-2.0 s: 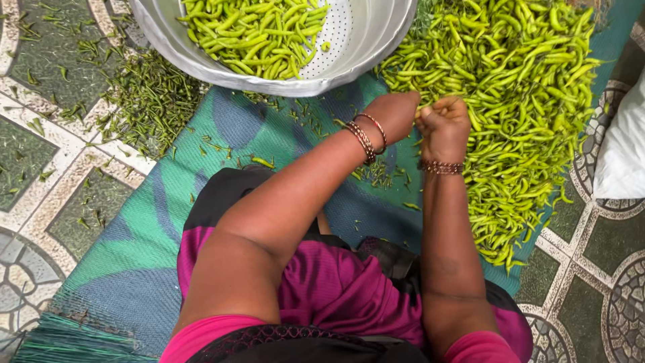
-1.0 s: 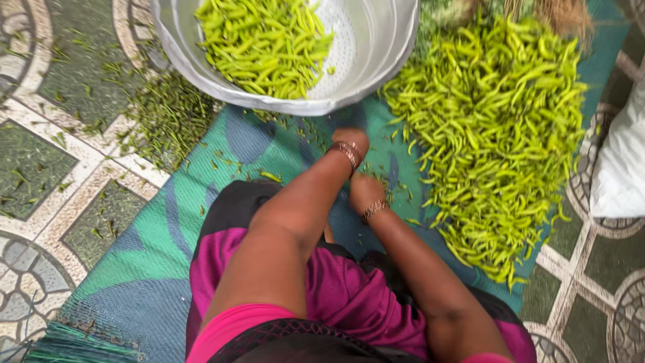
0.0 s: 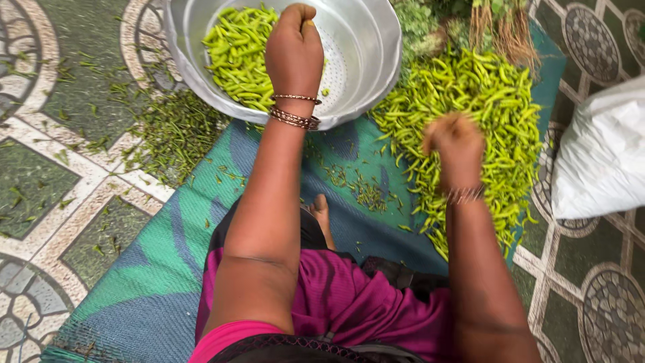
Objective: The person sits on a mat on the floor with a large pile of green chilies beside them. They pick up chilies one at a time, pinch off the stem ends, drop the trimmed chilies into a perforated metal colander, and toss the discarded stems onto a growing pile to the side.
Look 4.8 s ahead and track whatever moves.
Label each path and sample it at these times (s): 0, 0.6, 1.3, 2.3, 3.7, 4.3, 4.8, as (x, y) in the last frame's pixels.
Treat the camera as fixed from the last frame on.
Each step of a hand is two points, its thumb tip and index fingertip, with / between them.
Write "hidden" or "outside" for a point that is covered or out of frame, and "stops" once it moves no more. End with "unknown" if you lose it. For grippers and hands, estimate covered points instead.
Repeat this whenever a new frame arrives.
small heap of chili stems: (369, 195) (369, 195) (333, 182) hidden hidden hidden hidden
left hand: (307, 25)/(309, 16) (368, 163)/(364, 157) (369, 213)/(382, 200) (192, 157)/(199, 148) (203, 191)/(214, 183) (256, 250)/(273, 241) (271, 232)/(281, 224)
right hand: (433, 130)/(434, 129) (352, 206)/(363, 179) (422, 256)/(431, 248) (425, 251)/(433, 252) (307, 203)/(299, 216) (335, 208)/(325, 219) (326, 202)/(314, 219)

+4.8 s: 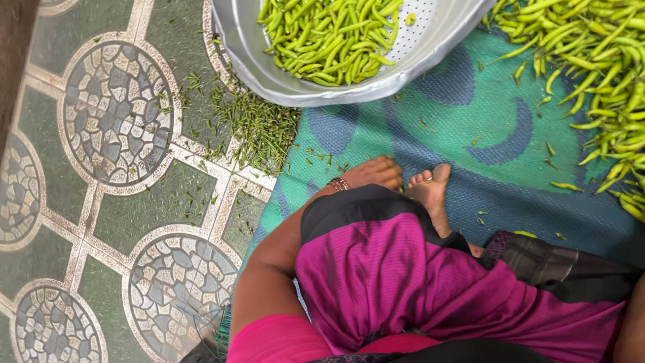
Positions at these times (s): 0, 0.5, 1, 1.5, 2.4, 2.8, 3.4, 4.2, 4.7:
single green chili: hidden hidden (284, 107) (480, 90) hidden hidden hidden hidden hidden
handful of green chilies: hidden hidden hidden hidden (480, 106) (507, 129) (488, 116) (499, 125) (469, 91)
left hand: (387, 190)/(397, 181) (278, 134)/(276, 126) (288, 112)/(281, 104) (478, 97)/(474, 86) (487, 105)/(493, 98) (511, 138)/(498, 130) (499, 104)/(496, 110) (497, 111)/(486, 122) (486, 97)/(481, 99)
right hand: (448, 149)/(434, 171) (552, 150)/(570, 155) (599, 152)/(626, 129) (617, 108)/(633, 83) (508, 115)/(510, 106) (525, 110)/(525, 120) (608, 107)/(600, 99) (463, 146)/(461, 144) outside/(636, 83)

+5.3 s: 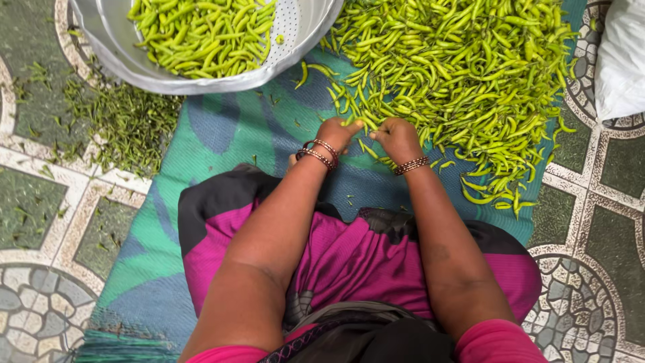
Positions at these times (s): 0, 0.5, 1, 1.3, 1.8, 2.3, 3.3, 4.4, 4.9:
handful of green chilies: (349, 121) (350, 121) (350, 121) (361, 133) (350, 111) (372, 131) (356, 122) (315, 59) (355, 92)
left hand: (363, 120)/(351, 129) (359, 116)/(357, 116) (369, 123)/(351, 134) (370, 116)/(364, 133) (364, 111)/(355, 116) (376, 126)/(361, 130) (365, 126)/(347, 125) (336, 60)/(331, 63) (364, 104)/(352, 101)
right hand: (367, 134)/(378, 133) (369, 143)/(370, 147) (373, 143)/(381, 143) (362, 138)/(365, 138) (368, 149)/(384, 154) (367, 145)/(372, 143) (359, 120)/(365, 124) (327, 107)/(332, 105) (358, 93)/(362, 100)

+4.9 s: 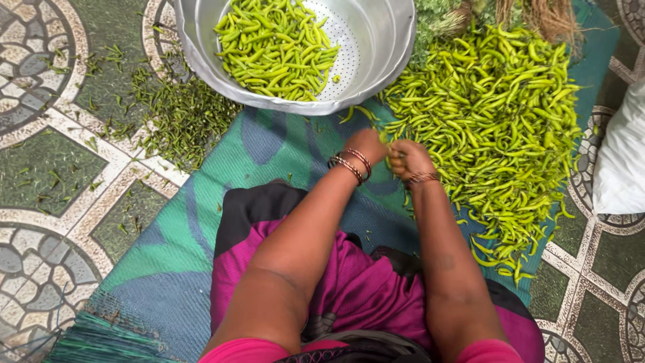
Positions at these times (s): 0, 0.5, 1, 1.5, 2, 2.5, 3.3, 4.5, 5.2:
handful of green chilies: (383, 138) (419, 166) hidden hidden hidden hidden hidden hidden hidden
handful of green chilies: hidden hidden hidden hidden (396, 153) (385, 141) (381, 173) (388, 170) (393, 189)
left hand: (389, 151)/(377, 145) (415, 171)/(408, 170) (323, 70)/(305, 51) (381, 103)/(377, 103) (402, 156)/(393, 145) (396, 145)/(394, 150) (390, 164)/(386, 174) (393, 163)/(384, 165) (396, 181)/(392, 184)
right hand: (388, 140)/(391, 147) (440, 166)/(445, 172) (327, 148)/(328, 140) (344, 104)/(348, 102) (421, 162)/(424, 153) (412, 170)/(415, 160) (385, 184)/(385, 182) (402, 174)/(399, 165) (414, 169)/(417, 159)

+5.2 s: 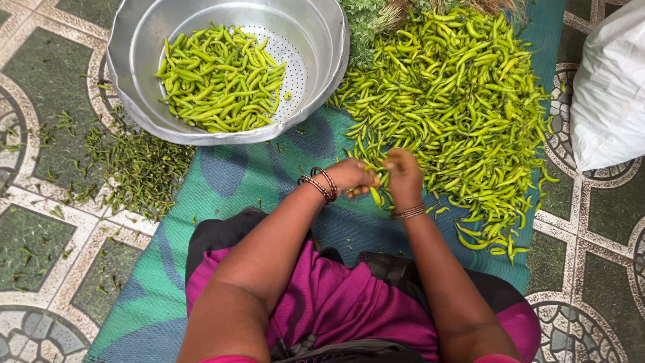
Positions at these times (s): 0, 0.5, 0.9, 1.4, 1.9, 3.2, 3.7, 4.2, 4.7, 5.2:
handful of green chilies: (374, 190) (360, 156) (332, 108) hidden hidden hidden hidden hidden hidden hidden
handful of green chilies: hidden hidden hidden hidden hidden hidden hidden (340, 127) (362, 154) (349, 155)
left hand: (374, 181)/(372, 185) (366, 154)/(360, 151) (329, 109)/(328, 103) (291, 90)/(287, 73) (363, 149)/(368, 140) (365, 152)/(350, 148) (362, 127)/(354, 139) (347, 126)/(347, 127) (369, 152)/(358, 164) (357, 131)/(355, 139)
right hand: (390, 165)/(391, 155) (375, 178)/(374, 184) (402, 179)/(404, 187) (340, 175)/(338, 165) (368, 167)/(369, 166) (371, 189)/(375, 186) (353, 166)/(352, 168) (331, 157)/(336, 154) (360, 134)/(365, 138) (344, 144)/(343, 143)

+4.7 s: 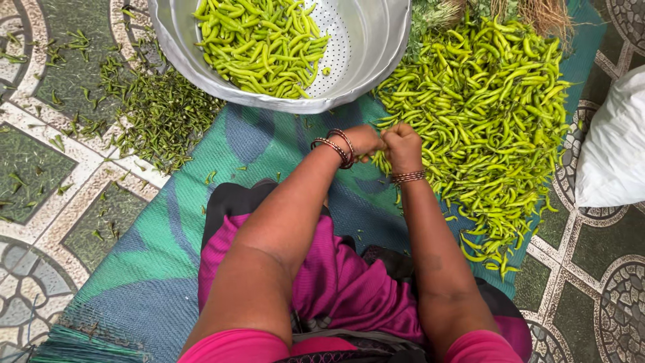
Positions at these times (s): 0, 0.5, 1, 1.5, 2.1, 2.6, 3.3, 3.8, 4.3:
handful of green chilies: (380, 147) (367, 145) (378, 140) (384, 148) (371, 113) (377, 125) (360, 157) (382, 159) (381, 147)
left hand: (388, 147)/(373, 156) (381, 123)/(376, 130) (379, 157)/(368, 149) (373, 145)/(375, 144) (388, 118)/(373, 112) (385, 134)/(367, 138) (372, 155)/(357, 160) (382, 172)/(375, 161) (385, 148)/(379, 151)
right hand: (384, 126)/(388, 132) (363, 132)/(362, 132) (372, 129)/(379, 134) (389, 133)/(388, 136) (354, 163)/(356, 155) (383, 170)/(389, 170) (355, 177)/(358, 177) (393, 159)/(390, 162) (387, 160)/(382, 165)

